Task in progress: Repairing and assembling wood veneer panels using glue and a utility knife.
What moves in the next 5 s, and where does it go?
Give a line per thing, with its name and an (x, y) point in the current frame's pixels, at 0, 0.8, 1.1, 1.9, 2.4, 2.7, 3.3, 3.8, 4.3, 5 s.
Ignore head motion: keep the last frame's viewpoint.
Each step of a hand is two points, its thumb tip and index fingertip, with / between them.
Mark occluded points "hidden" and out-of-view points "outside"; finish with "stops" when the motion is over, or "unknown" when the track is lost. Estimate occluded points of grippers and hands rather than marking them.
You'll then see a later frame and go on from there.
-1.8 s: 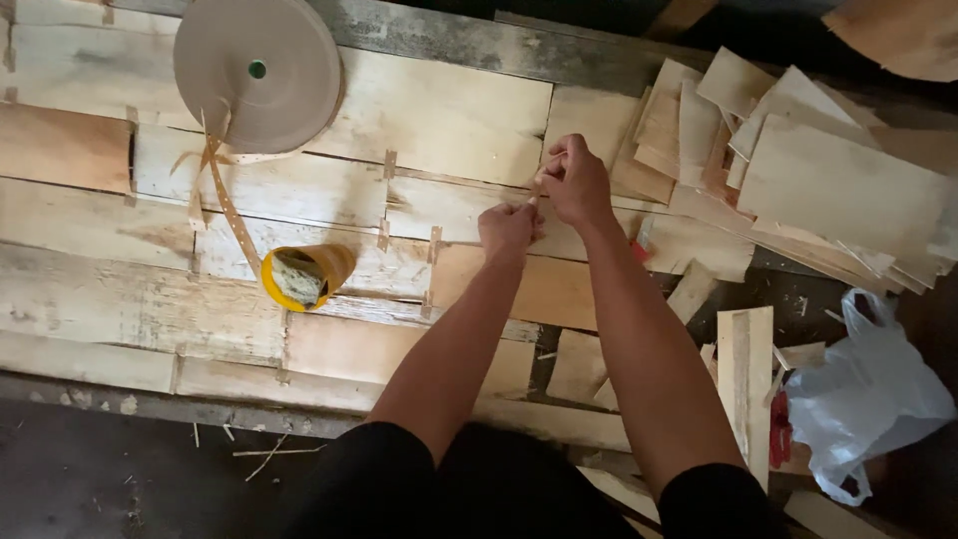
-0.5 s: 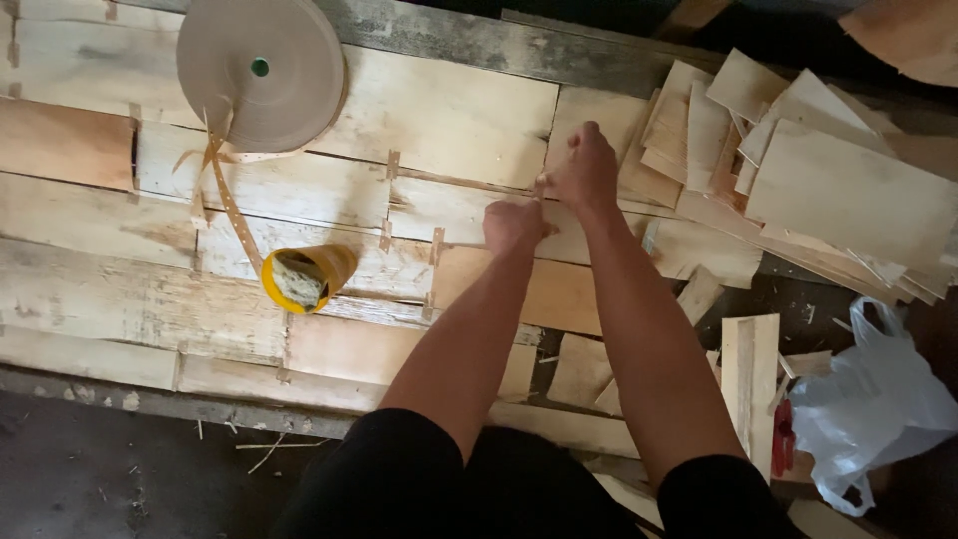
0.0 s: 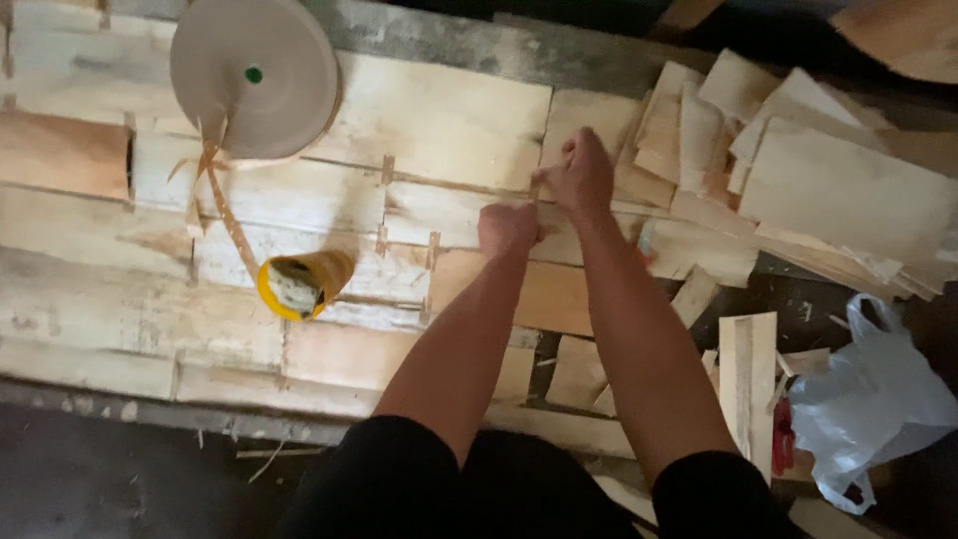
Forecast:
red utility knife: (645, 255) (645, 255) (645, 255) (632, 269) (629, 270) (593, 240) (577, 215) (571, 213) (565, 215) (558, 219)
left hand: (535, 193)/(530, 232) (529, 202)/(524, 230) (536, 215)/(521, 233) (530, 212)/(522, 229) (528, 213)/(525, 221) (531, 220)/(530, 220) (527, 210)/(523, 216) (524, 207)/(520, 215) stops
right hand: (532, 174)/(569, 150) (526, 197)/(552, 146) (527, 204)/(552, 141) (613, 283)/(647, 269) (623, 288)/(645, 269) (592, 251)/(600, 224) (571, 228)/(582, 197) (570, 224)/(578, 202) (563, 229)/(569, 203) (555, 230)/(565, 209)

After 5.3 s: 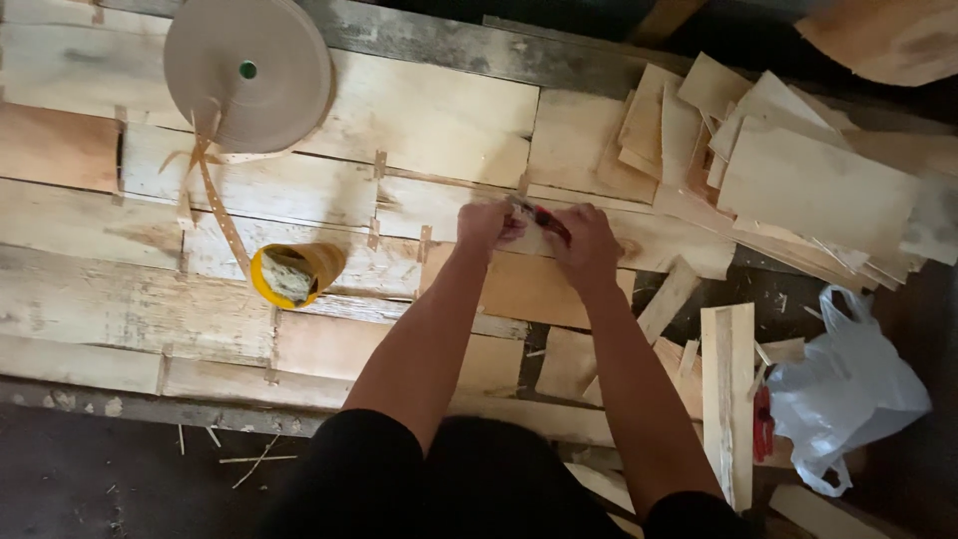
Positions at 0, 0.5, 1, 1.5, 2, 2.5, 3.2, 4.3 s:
red utility knife: (549, 222) (575, 230) (625, 274) (625, 274) (617, 257) (626, 236) (571, 180) (567, 172)
left hand: (512, 204)/(510, 214) (502, 197)/(503, 207) (473, 212)/(439, 172) (478, 211)/(444, 163) (481, 209)/(446, 162) (480, 210)/(442, 163) stops
right hand: (547, 236)/(555, 213) (570, 241)/(581, 223) (561, 262)/(579, 231) (501, 252)/(523, 206) (622, 277)/(631, 242) (598, 238)/(601, 245) (548, 190)/(553, 195) (541, 194)/(547, 198)

